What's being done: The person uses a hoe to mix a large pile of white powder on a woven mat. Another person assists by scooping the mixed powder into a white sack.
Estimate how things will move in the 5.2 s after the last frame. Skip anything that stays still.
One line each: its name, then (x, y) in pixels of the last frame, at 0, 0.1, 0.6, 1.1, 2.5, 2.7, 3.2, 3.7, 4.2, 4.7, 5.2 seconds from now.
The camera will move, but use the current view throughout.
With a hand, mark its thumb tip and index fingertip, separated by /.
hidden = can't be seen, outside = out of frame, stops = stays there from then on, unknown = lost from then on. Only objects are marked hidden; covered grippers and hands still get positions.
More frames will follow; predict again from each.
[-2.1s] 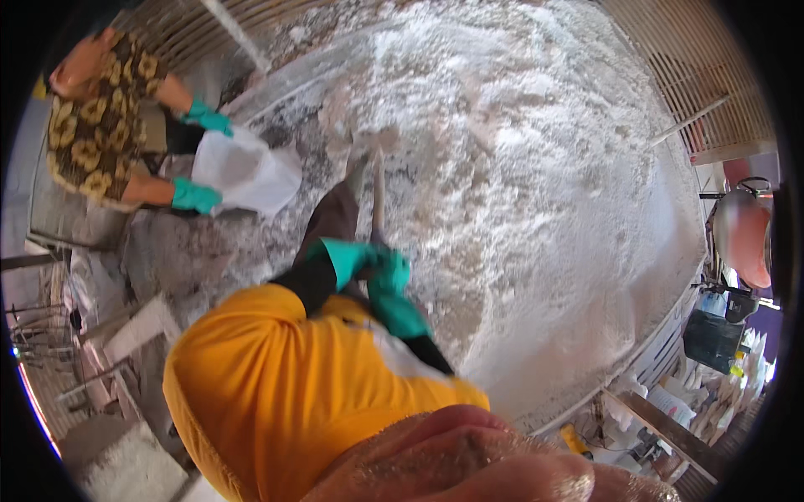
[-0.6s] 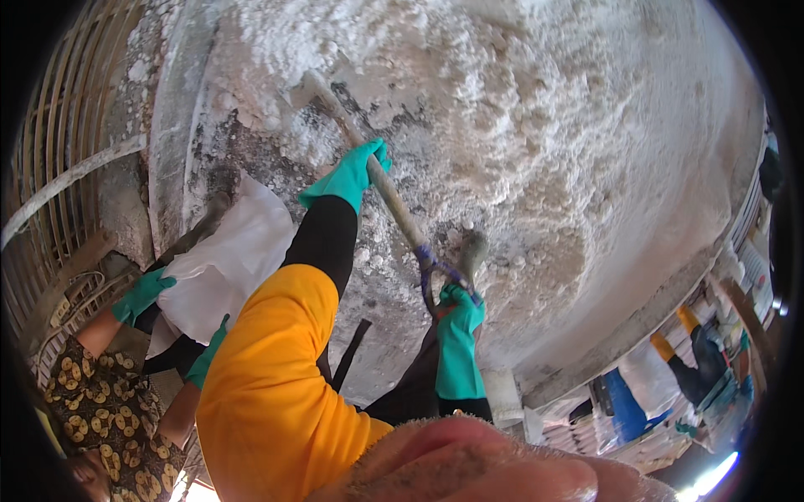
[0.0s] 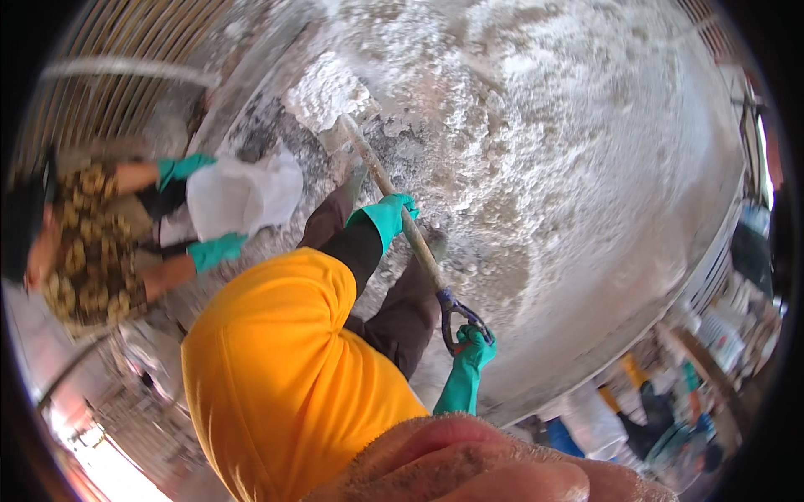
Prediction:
shovel with wooden shaft and blue D-handle: (383, 182) (381, 194) (311, 254) (274, 266) (427, 232) (426, 177) (395, 131) (391, 145) (401, 157) (383, 192) (331, 221)
left hand: (409, 196)/(409, 198) (411, 207)/(411, 209) (346, 235)/(349, 235) (291, 238)/(292, 242) (444, 295)/(446, 304) (423, 237)/(427, 253) (402, 223)/(397, 236) (397, 142)/(398, 144) (415, 178)/(417, 179) (423, 216)/(426, 217) (365, 208)/(363, 214)
right hand: (469, 330)/(473, 323) (484, 352)/(486, 343) (455, 396)/(467, 382) (411, 400)/(411, 398) (449, 307)/(448, 296) (433, 263)/(435, 252) (412, 239)/(403, 229) (410, 241)/(399, 240) (443, 295)/(435, 295) (518, 366)/(505, 371) (518, 335)/(511, 335)

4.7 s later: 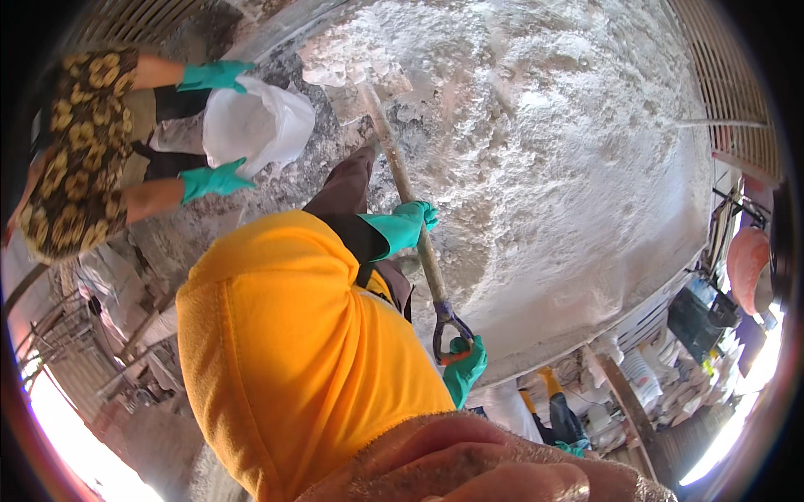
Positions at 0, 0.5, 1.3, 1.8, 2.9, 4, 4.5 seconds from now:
shovel with wooden shaft and blue D-handle: (400, 176) (357, 190) (399, 210) (440, 301) (455, 320) (454, 277) (436, 262)
left hand: (424, 204)/(425, 206) (381, 185)/(379, 189) (424, 218)/(427, 218) (439, 306)/(436, 310) (453, 341)/(449, 348) (444, 317)/(440, 323) (424, 310)/(419, 314)
right hand: (477, 339)/(465, 343) (490, 311)/(483, 311) (481, 361)/(485, 345) (446, 419)/(451, 405) (458, 380)/(457, 371) (449, 346)/(443, 336) (434, 336)/(427, 326)

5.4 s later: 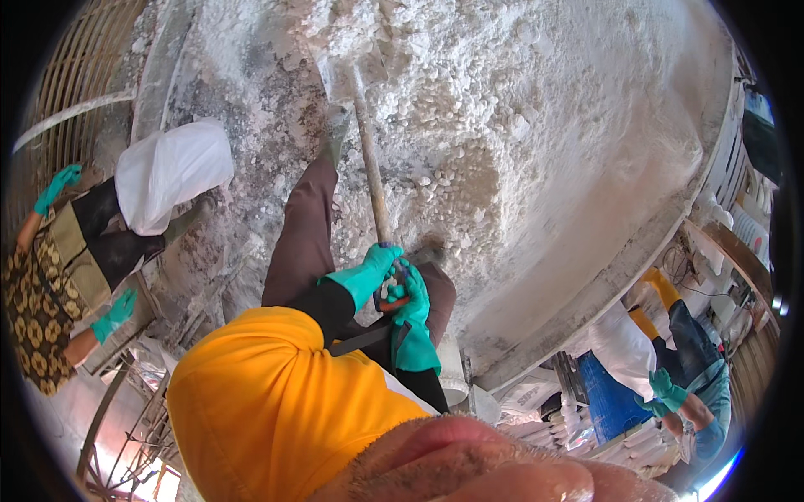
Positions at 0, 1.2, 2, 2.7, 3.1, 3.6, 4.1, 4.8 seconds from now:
shovel with wooden shaft and blue D-handle: (372, 169) (339, 130) (340, 142) (222, 149) (175, 171) (240, 141) (389, 195) (364, 167)
left hand: (400, 249)/(399, 255) (353, 220)/(353, 222) (370, 178)/(373, 178) (269, 144)/(272, 140) (190, 152)/(192, 155) (284, 135)/(294, 130) (424, 250)/(433, 257) (434, 236)/(434, 265)
right hand: (410, 279)/(408, 266) (360, 259)/(352, 258) (417, 325)/(409, 318) (418, 271)/(410, 262) (288, 251)/(280, 220) (417, 371)/(417, 338) (481, 305)/(469, 296) (444, 272)/(434, 258)

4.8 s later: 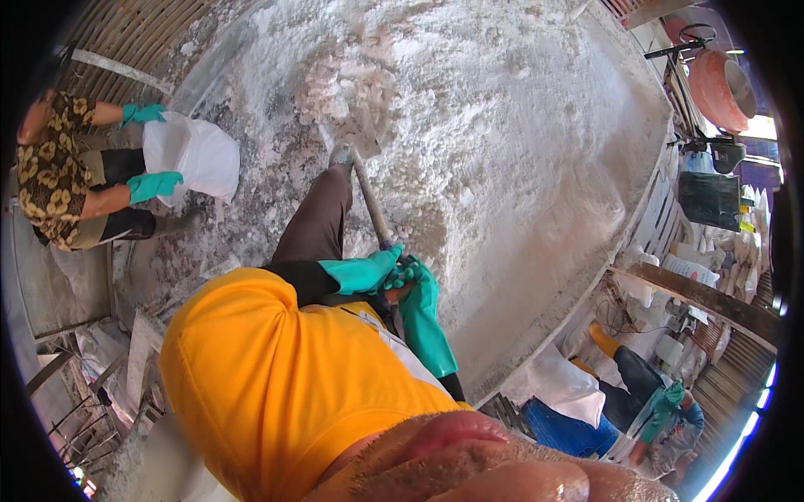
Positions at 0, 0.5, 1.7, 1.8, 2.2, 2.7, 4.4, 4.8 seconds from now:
shovel with wooden shaft and blue D-handle: (366, 188) (342, 167) (340, 145) (344, 141) (338, 138) (316, 123) (351, 139) (383, 143)
left hand: (401, 242)/(400, 262) (353, 249)/(350, 261) (346, 154)/(349, 157) (351, 156)/(353, 158) (355, 164)/(357, 165) (348, 147)/(349, 146) (388, 175)/(391, 179) (433, 190)/(442, 200)
right hand: (408, 260)/(401, 253) (359, 268)/(350, 263) (365, 219)/(357, 221) (370, 218)/(364, 219) (387, 228)/(380, 230) (420, 218)/(412, 223) (421, 218)/(412, 212) (455, 193)/(444, 190)

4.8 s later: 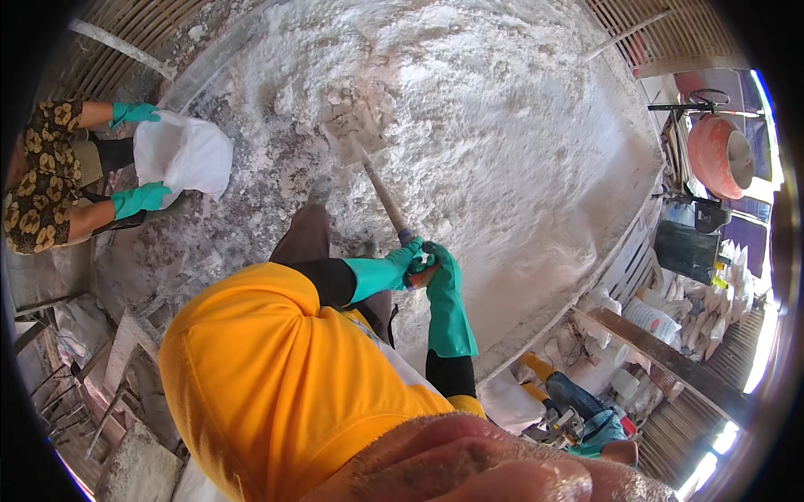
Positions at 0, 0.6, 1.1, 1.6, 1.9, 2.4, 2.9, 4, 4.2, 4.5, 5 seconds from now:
shovel with wooden shaft and blue D-handle: (381, 191) (366, 159) (347, 160) (354, 122) (347, 137) (346, 134) (330, 118) (251, 79) (296, 86) (353, 125) (351, 131)
left hand: (419, 241)/(425, 252) (389, 205)/(393, 217) (352, 228)/(353, 242) (366, 169)/(366, 183) (350, 142)/(350, 147) (353, 148)/(353, 149) (354, 136)/(357, 138) (263, 73)/(264, 72) (320, 81)/(324, 80) (372, 133)/(374, 133) (405, 165)/(407, 177)
right hand: (438, 252)/(428, 246) (401, 218)/(397, 213) (365, 250)/(358, 244) (383, 201)/(372, 196) (368, 212)/(355, 210) (377, 224)/(364, 223) (437, 215)/(414, 223) (376, 76)/(383, 74) (443, 151)/(433, 159) (449, 216)/(422, 217) (422, 175)/(399, 176)

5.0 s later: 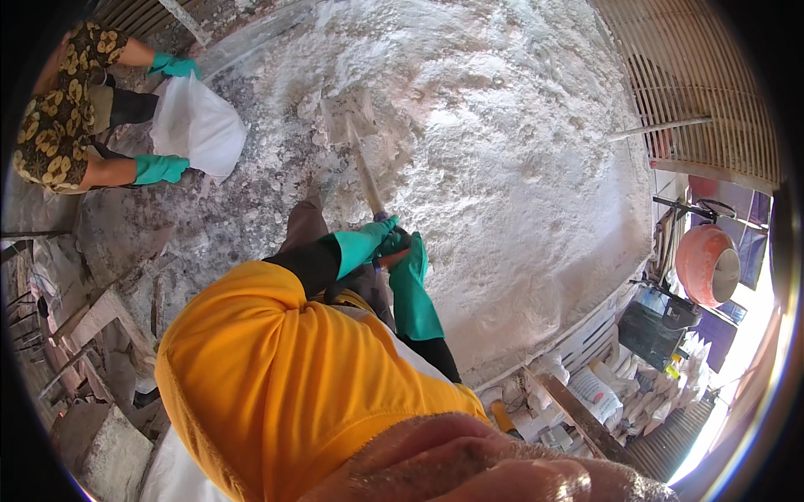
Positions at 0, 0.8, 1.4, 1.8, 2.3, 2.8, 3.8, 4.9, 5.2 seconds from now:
shovel with wooden shaft and blue D-handle: (366, 178) (353, 153) (346, 154) (356, 151) (359, 143) (353, 136) (284, 101) (408, 85) (354, 19)
left hand: (408, 226)/(406, 236) (366, 221)/(363, 233) (361, 209)/(359, 214) (373, 212)/(371, 214) (366, 151)/(365, 153) (365, 158)/(365, 158) (297, 104)/(293, 101) (414, 123)/(421, 132) (359, 37)/(381, 40)
right hand: (420, 243)/(399, 237) (379, 239)/(363, 231) (368, 231)/(361, 227) (384, 236)/(379, 232) (391, 213)/(385, 214) (408, 237)/(397, 238) (402, 150)/(408, 137) (413, 106)/(439, 104) (329, 8)/(362, 10)

